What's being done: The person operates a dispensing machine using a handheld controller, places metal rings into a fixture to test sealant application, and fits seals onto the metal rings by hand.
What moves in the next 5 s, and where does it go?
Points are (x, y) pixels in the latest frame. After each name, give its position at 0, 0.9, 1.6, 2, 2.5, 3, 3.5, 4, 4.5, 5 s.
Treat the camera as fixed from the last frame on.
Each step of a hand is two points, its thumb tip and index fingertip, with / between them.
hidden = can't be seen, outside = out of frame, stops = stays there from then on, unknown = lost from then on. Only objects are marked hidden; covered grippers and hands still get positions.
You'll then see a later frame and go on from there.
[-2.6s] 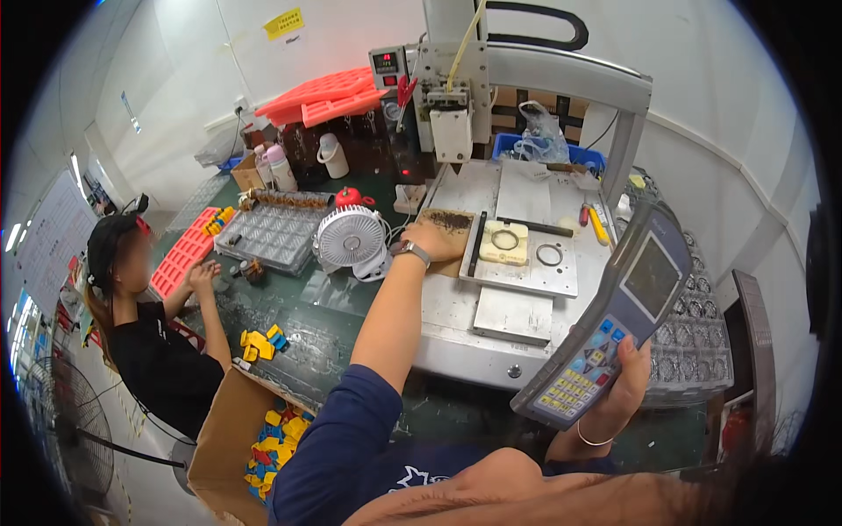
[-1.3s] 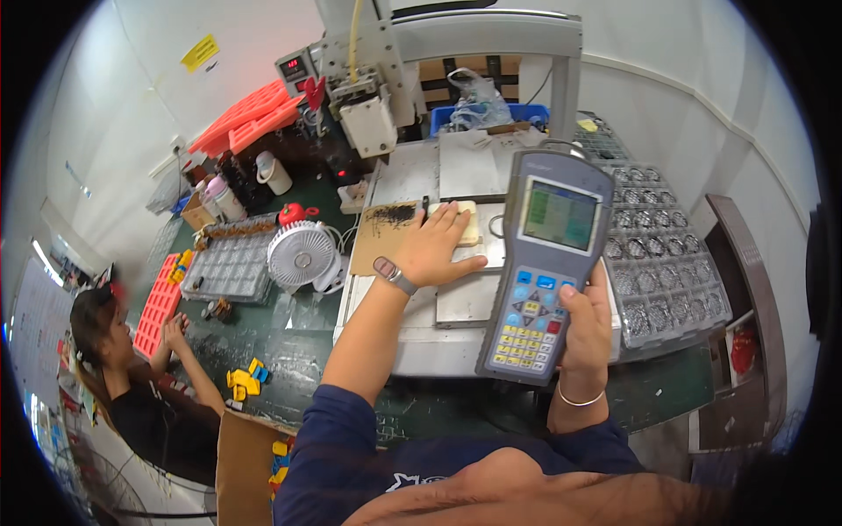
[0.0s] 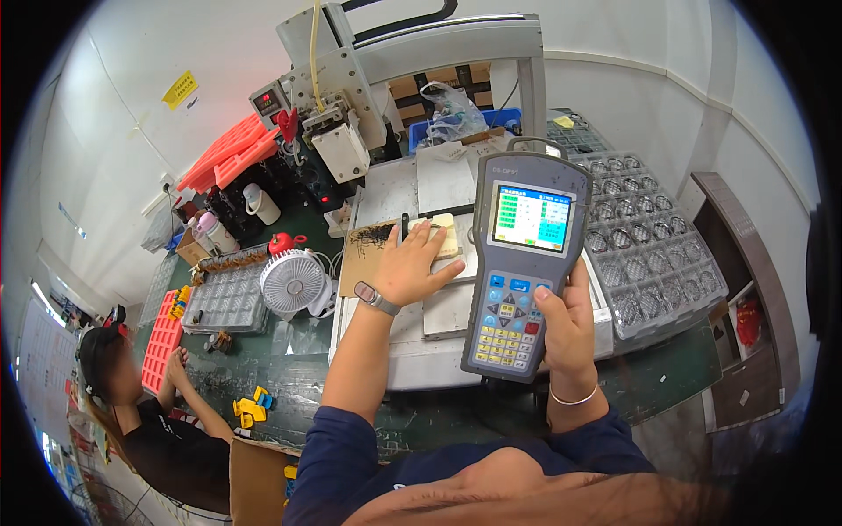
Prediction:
gray handheld controller: (522, 267) (527, 264) (507, 269) (509, 269) (517, 269) (538, 265) (599, 245) (597, 241) (573, 245) (575, 241)
left hand: (459, 267)/(439, 229) (458, 269)/(440, 230) (482, 292)/(489, 259) (484, 296)/(488, 259) (487, 302)/(496, 268) (495, 315)/(508, 287) (367, 454)/(537, 364) (535, 320)/(528, 230) (547, 265)/(552, 237) (549, 265)/(548, 241)
right hand: (538, 289)/(546, 243) (543, 288)/(551, 241) (518, 298)/(530, 245) (495, 322)/(524, 248) (498, 323)/(534, 256) (520, 325)/(564, 254) (583, 296)/(627, 243) (580, 294)/(623, 240) (562, 292)/(606, 240) (566, 286)/(608, 243)

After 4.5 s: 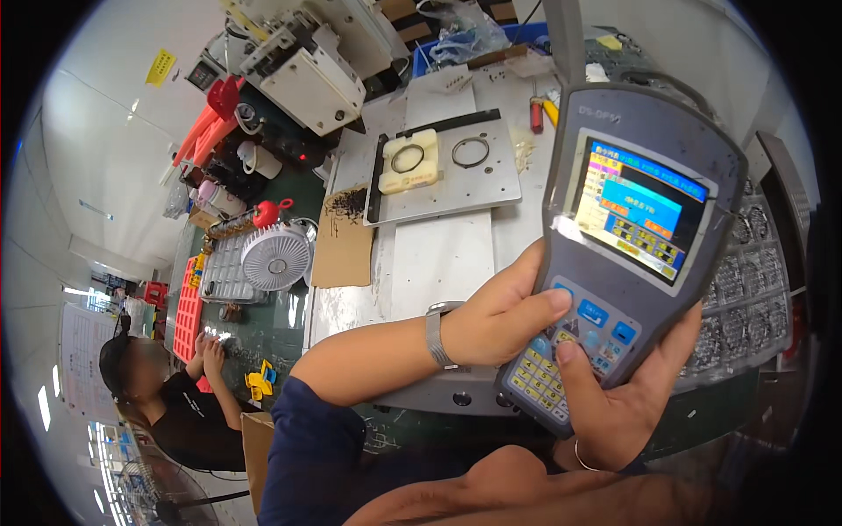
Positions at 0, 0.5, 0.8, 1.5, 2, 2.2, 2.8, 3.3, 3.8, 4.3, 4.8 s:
gray handheld controller: (613, 266) (618, 255) (619, 256) (613, 250) (605, 250) (609, 253) (624, 254) (624, 248) (628, 237) (621, 237) (615, 250)
left hand: (561, 299)/(584, 235) (566, 299)/(577, 236) (563, 300)/(580, 239) (565, 289)/(580, 231) (556, 285)/(570, 229) (557, 289)/(569, 226) (565, 298)/(575, 231) (577, 290)/(584, 216) (587, 279)/(591, 206) (588, 274)/(594, 202) (576, 276)/(581, 214)
right hand: (575, 350)/(670, 266) (585, 341)/(671, 263) (597, 337)/(669, 265) (583, 344)/(663, 252) (566, 340)/(653, 235) (566, 334)/(654, 235) (578, 334)/(645, 249) (581, 324)/(656, 237) (593, 310)/(659, 228) (598, 298)/(657, 225) (576, 314)/(638, 231)

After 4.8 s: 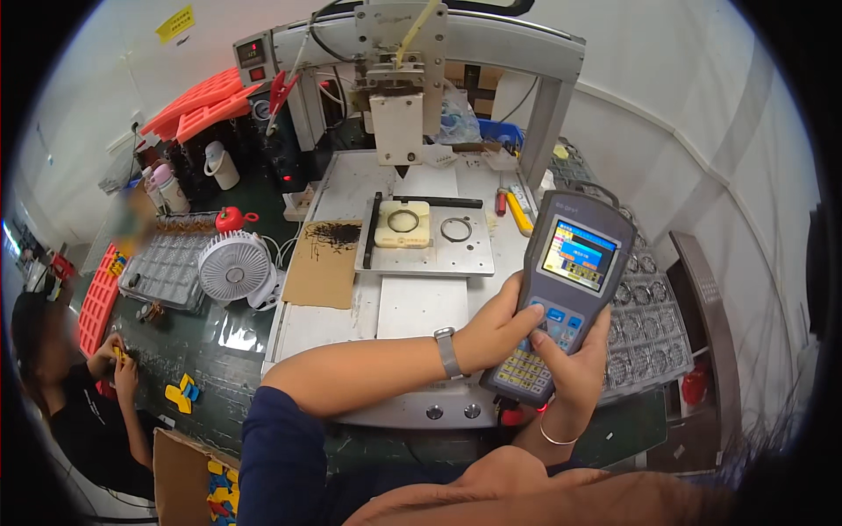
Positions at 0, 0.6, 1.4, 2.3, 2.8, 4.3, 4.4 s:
left hand: (536, 311)/(537, 275) (536, 306)/(538, 271) (538, 308)/(541, 273) (537, 308)/(541, 275) (493, 309)/(504, 283) (397, 243)/(405, 229) (397, 243)/(406, 230)

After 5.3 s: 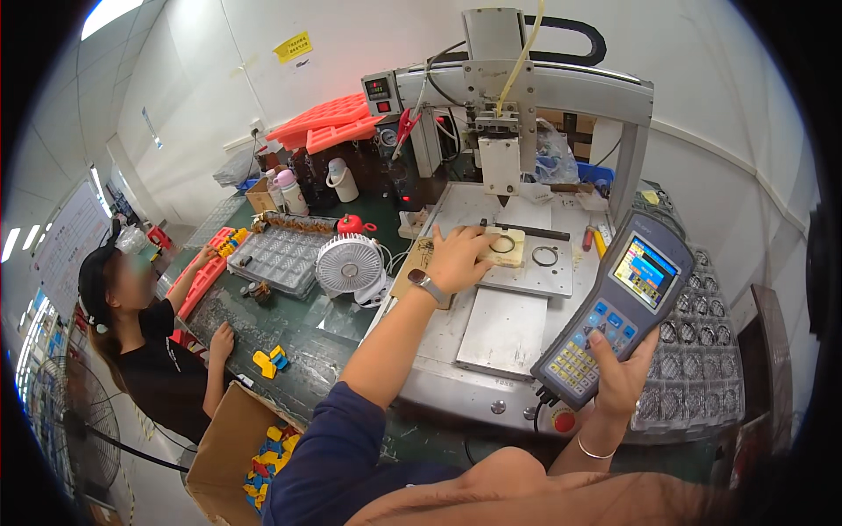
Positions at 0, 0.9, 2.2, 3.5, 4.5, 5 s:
left hand: (489, 263)/(494, 238) (490, 273)/(488, 250) (593, 312)/(604, 318) (593, 312)/(602, 319) (591, 319)/(603, 319) unknown

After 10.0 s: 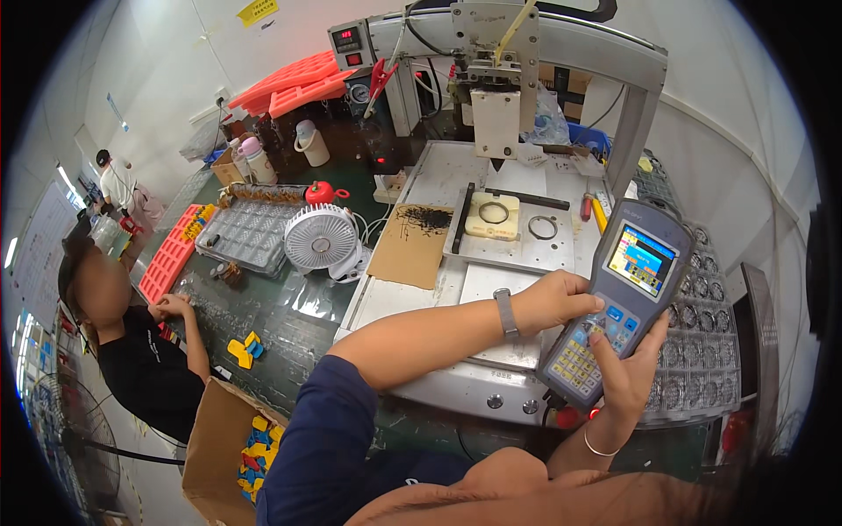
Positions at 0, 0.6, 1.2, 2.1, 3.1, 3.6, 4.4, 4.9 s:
left hand: (600, 304)/(599, 312) (600, 303)/(599, 313) (601, 304)/(604, 311) (596, 307)/(606, 302) (582, 366)/(600, 313) (576, 374)/(599, 313) (573, 383)/(595, 318) (573, 385)/(595, 318)

